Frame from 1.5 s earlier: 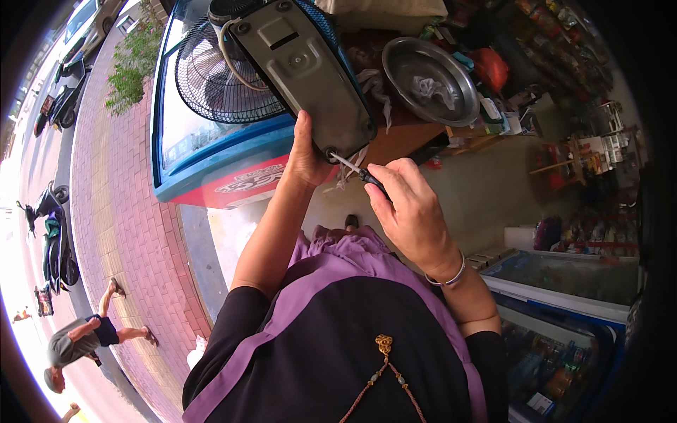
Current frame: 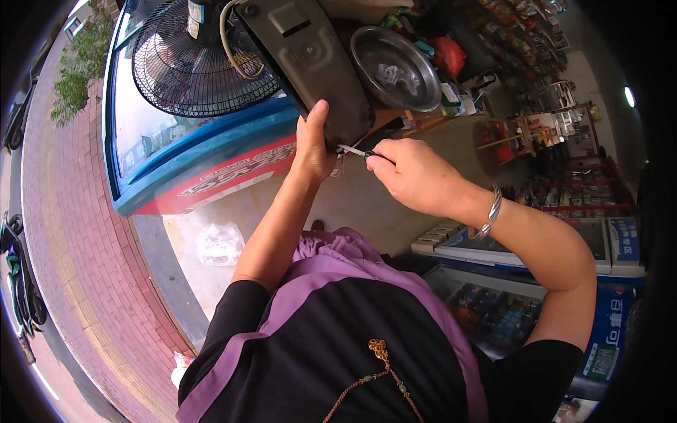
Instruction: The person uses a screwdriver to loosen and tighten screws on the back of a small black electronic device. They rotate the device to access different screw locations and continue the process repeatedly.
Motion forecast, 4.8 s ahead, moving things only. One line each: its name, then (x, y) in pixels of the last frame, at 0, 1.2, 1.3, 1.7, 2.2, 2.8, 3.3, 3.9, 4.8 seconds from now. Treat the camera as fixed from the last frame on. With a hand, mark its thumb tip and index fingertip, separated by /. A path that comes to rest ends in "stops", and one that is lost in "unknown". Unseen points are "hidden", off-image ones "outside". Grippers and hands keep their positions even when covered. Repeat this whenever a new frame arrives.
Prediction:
right hand: (369, 156)/(374, 163) (385, 146)/(378, 173) (378, 154)/(380, 170) (381, 176)/(383, 158) (376, 156)/(392, 170) (379, 171)/(382, 147) (379, 165)/(391, 167) (376, 164)/(393, 157) (379, 171)/(390, 162)

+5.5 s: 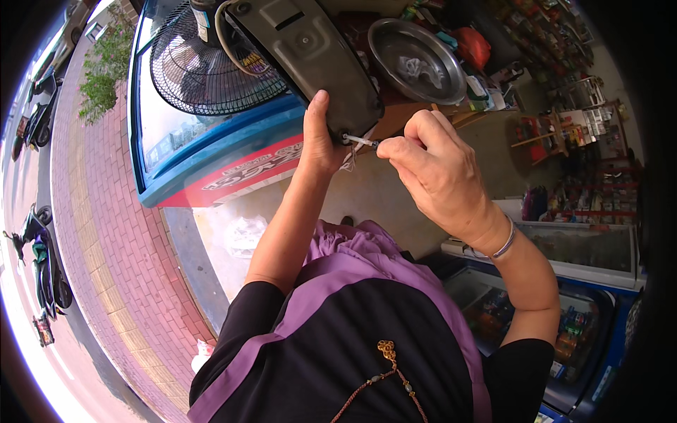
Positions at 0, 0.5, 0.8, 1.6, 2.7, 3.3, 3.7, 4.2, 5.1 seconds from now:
black electric fan: (303, 39) (304, 38) (305, 40) (304, 39) (303, 42) (274, 54) (248, 61) (249, 51) (296, 39)
black-handled screwdriver: (376, 145) (376, 144) (378, 148) (406, 144) (349, 154) (399, 94) (337, 87) (341, 88) outside
left hand: (322, 87)/(349, 77) (322, 87)/(350, 78) (322, 89)/(352, 79) (323, 90)/(348, 79) (322, 93)/(349, 83) (299, 109)/(325, 88) (282, 111)/(259, 96) (233, 46)/(219, 49) (313, 48)/(257, 29)
right hand: (391, 165)/(388, 144) (395, 157)/(395, 149) (390, 161)/(388, 130) (419, 154)/(418, 138) (353, 152)/(356, 139) (387, 101)/(391, 101) (340, 93)/(341, 88) (343, 92)/(343, 85) outside

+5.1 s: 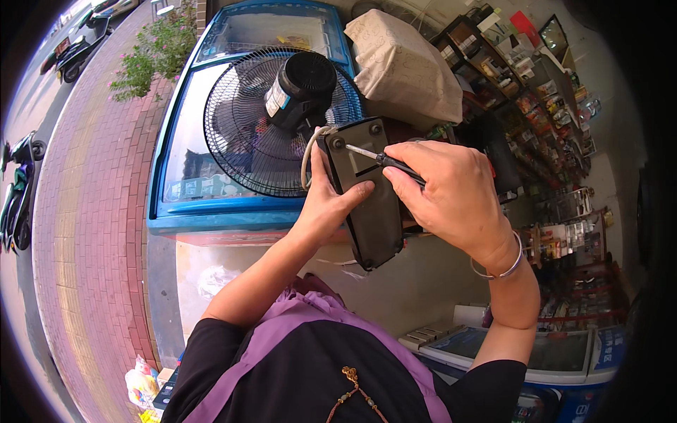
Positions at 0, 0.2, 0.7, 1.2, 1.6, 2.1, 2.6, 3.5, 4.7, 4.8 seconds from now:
black-handled screwdriver: (382, 159) (377, 152) (371, 153) (377, 150) (367, 153) (365, 150) (369, 153) (363, 153) (370, 159) (370, 157)
right hand: (394, 169)/(405, 161) (389, 158)/(404, 160) (381, 154)/(397, 162) (389, 143)/(410, 160) (381, 159)/(394, 160) (375, 163)/(392, 156) (385, 167)/(399, 161) (370, 162)/(400, 169) (397, 167)/(393, 156) (405, 163)/(387, 151)

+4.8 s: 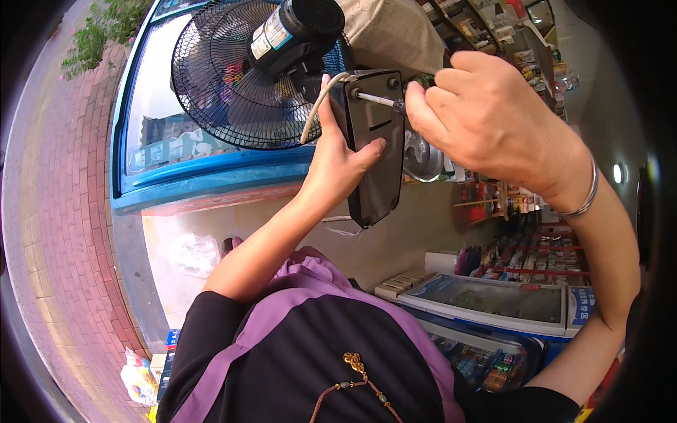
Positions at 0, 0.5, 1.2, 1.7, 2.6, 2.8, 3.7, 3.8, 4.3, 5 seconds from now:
right hand: (435, 115)/(421, 100) (405, 111)/(416, 100) (430, 116)/(412, 92) (412, 86)/(409, 116) (401, 90)/(413, 140) (395, 118)/(414, 123) (414, 94)/(421, 133) (413, 90)/(443, 138) (414, 130)/(425, 122) (413, 129)/(429, 120)

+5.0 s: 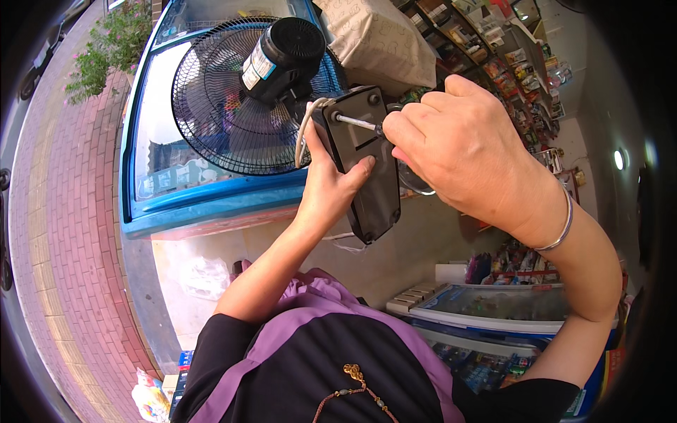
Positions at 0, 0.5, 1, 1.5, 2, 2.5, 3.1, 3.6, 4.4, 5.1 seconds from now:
black-handled screwdriver: (379, 129) (378, 122) (379, 118) (376, 121) (377, 118) (382, 114) (431, 90) (350, 108) (351, 113) (390, 103)
left hand: (370, 161)/(319, 117) (369, 159)/(318, 113) (369, 164)/(314, 110) (370, 167)/(305, 111) (372, 166)/(315, 113) (374, 166)/(309, 115) (374, 165)/(315, 114) (376, 164)/(319, 111) (373, 163)/(318, 107) (377, 168)/(313, 115)
right hand: (401, 147)/(414, 137) (396, 141)/(391, 101) (396, 125)/(409, 113) (386, 138)/(409, 105) (409, 126)/(405, 109) (403, 119)/(414, 110) (441, 111)/(444, 94) (344, 118)/(356, 106) (348, 121)/(359, 104) (382, 109)/(390, 91)

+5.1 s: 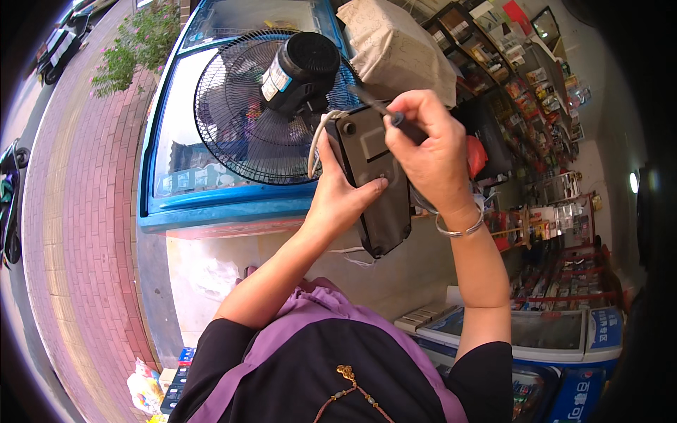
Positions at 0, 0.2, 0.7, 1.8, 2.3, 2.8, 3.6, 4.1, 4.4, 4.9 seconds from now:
black electric fan: (368, 154) (356, 151) (329, 154) (349, 155) (356, 158) (355, 158) (358, 161) stops
black-handled screwdriver: (397, 118) (455, 127) (360, 172) (433, 151) (421, 134) (421, 139) (413, 125) (406, 126) (420, 121) (418, 136)
left hand: (385, 183)/(326, 128) (373, 181)/(322, 128) (347, 183)/(322, 150) (363, 184)/(311, 126) (370, 186)/(324, 127) (366, 187)/(318, 131) (366, 192)/(316, 132) (372, 192)/(326, 135) stops
right hand: (389, 125)/(397, 106) (439, 129)/(441, 129) (359, 176)/(360, 173) (443, 168)/(446, 148) (432, 144)/(433, 137) (431, 141)/(444, 153) (417, 131)/(434, 151) (430, 147)/(425, 126) (440, 96)/(428, 125) (429, 150)/(457, 151)

